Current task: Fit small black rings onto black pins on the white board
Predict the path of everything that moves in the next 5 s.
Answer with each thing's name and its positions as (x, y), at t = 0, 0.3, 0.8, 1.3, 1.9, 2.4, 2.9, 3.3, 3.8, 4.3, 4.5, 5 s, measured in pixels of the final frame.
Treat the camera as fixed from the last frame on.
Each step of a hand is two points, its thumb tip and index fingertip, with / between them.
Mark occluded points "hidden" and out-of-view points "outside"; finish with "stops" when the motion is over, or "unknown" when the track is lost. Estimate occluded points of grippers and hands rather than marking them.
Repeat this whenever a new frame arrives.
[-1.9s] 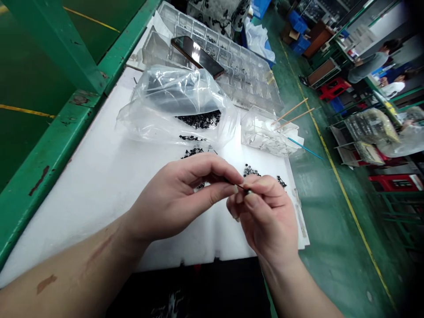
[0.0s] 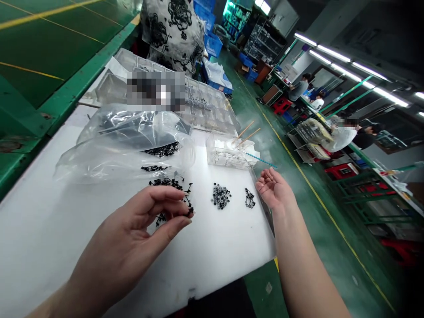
thin blue-handled brush: (256, 158) (255, 157) (266, 197) (252, 212) (250, 208) (250, 210) (250, 209) (265, 190) (256, 156) stops
left hand: (186, 215)/(178, 200) (186, 214)/(180, 200) (189, 219)/(187, 201) (190, 221)/(188, 201) (191, 219)/(188, 201) (191, 220)/(190, 202) (191, 222)/(191, 204) (188, 222)/(188, 204) (186, 218)/(182, 203) (186, 221)/(182, 203) (186, 221)/(184, 203) (187, 224)/(186, 203)
right hand: (268, 163)/(270, 170) (270, 158)/(270, 162) (305, 204)/(298, 198) (280, 210)/(277, 207) (277, 206)/(275, 205) (277, 207)/(274, 206) (276, 206)/(273, 204) (292, 188)/(290, 188) (272, 157)/(269, 160) unknown

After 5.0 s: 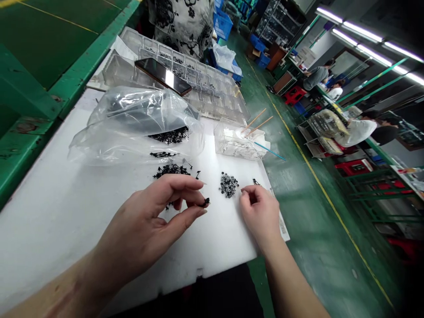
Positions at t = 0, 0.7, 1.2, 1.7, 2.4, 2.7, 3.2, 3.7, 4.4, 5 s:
black pin: (205, 203) (206, 205) (206, 205) (204, 205) (241, 203) (261, 196) hidden hidden hidden hidden
small black ring: hidden (224, 207) (210, 207) (207, 205) (234, 207) hidden hidden hidden hidden hidden
left hand: (197, 208)/(197, 187) (202, 208)/(203, 190) (203, 207)/(206, 192) (200, 206)/(209, 199) (185, 196)/(187, 187) (176, 200)/(180, 200) (174, 193)/(174, 197) (173, 196)/(177, 200) (175, 185)/(180, 187) (182, 189)/(190, 190)
right hand: (243, 193)/(241, 194) (223, 208)/(225, 199) (207, 213)/(208, 203) (204, 210)/(201, 200) (247, 198)/(243, 199) (266, 193)/(263, 197) unknown

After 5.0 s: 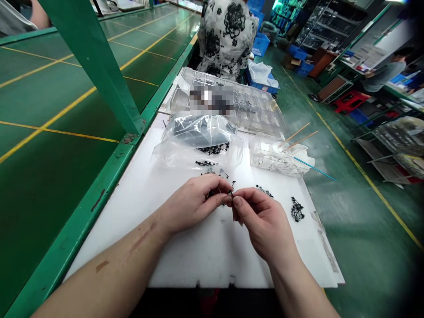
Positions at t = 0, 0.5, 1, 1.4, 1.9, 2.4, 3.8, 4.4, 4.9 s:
thin blue-handled brush: (308, 165) (308, 165) (308, 165) (308, 165) (308, 165) (315, 158) (332, 208) (307, 210) hidden
black pin: (231, 194) (236, 200) (238, 201) (239, 195) (233, 196) (234, 195) (239, 196) (243, 198) (244, 200)
left hand: (225, 194)/(231, 196) (233, 196)/(233, 203) (238, 200)/(234, 210) (237, 198)/(233, 206) (232, 192)/(228, 201) (232, 193)/(230, 203) (235, 196)/(236, 204) (236, 201)/(237, 210) (237, 202)/(237, 211)
right hand: (231, 195)/(229, 201) (237, 202)/(232, 209) (237, 202)/(230, 213) (240, 199)/(235, 209) (333, 177)/(335, 186) (344, 163)/(342, 168) (401, 225)/(388, 221) (369, 226)/(363, 219) unknown

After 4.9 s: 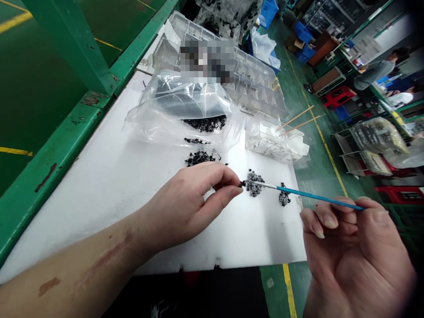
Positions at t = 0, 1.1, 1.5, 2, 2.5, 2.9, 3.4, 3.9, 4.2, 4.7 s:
thin blue-handled brush: hidden (309, 196) (324, 193) (304, 150) stops
black pin: (242, 184) (243, 185) (242, 184) (233, 184) (233, 185) (236, 185) (242, 187) (243, 188) stops
small black ring: hidden hidden hidden hidden hidden hidden (274, 193) (262, 199) (260, 198) (249, 194)
left hand: (234, 186)/(233, 196) (233, 188)/(232, 199) (233, 185)/(232, 196) (232, 185)/(227, 192) (230, 186)/(229, 188) (232, 186)/(231, 192) (234, 189)/(234, 198) (234, 189)/(234, 200) (235, 192)/(236, 201) (236, 192)/(240, 201)

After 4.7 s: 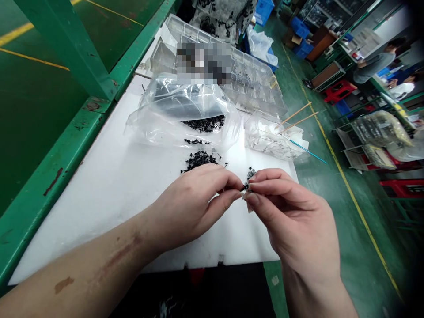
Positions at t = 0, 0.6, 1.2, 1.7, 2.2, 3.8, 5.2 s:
thin blue-handled brush: (303, 148) (303, 148) (303, 148) (303, 148) (303, 148) (309, 138) (319, 202)
black pin: (244, 187) (242, 189) (247, 197) (234, 186) (242, 190) (240, 189) (241, 185)
left hand: (235, 190)/(240, 198) (236, 191)/(238, 196) (240, 193)/(241, 199) (238, 189)/(244, 169) (234, 192)/(243, 175) stops
right hand: (243, 201)/(251, 190) (240, 198)/(241, 189) (252, 201)/(251, 196) (227, 202)/(229, 206) (250, 207)/(260, 195) (337, 137)/(331, 141) (367, 210)/(355, 205)

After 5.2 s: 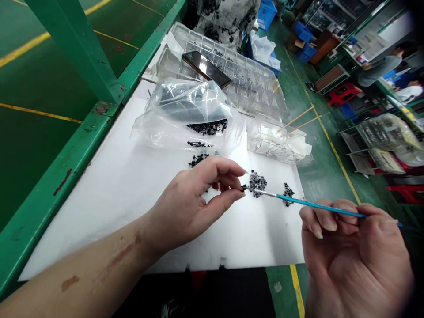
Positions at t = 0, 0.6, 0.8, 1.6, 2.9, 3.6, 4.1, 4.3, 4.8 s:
thin blue-handled brush: (321, 207) (324, 208) (316, 186) (303, 150) stops
black pin: (243, 188) (244, 190) (244, 188) (235, 188) (245, 191) (245, 193) (247, 196) (247, 196) (244, 197)
small black ring: hidden hidden hidden hidden (275, 192) (266, 200) (250, 197) (249, 195) (259, 204)
left hand: (237, 193)/(244, 178) (237, 193)/(243, 179) (236, 192)/(242, 178) (226, 188)/(229, 178) (236, 194)/(242, 181) (239, 197)/(245, 182) (237, 198)/(250, 188) (237, 199)/(253, 192) (241, 196)/(252, 198)

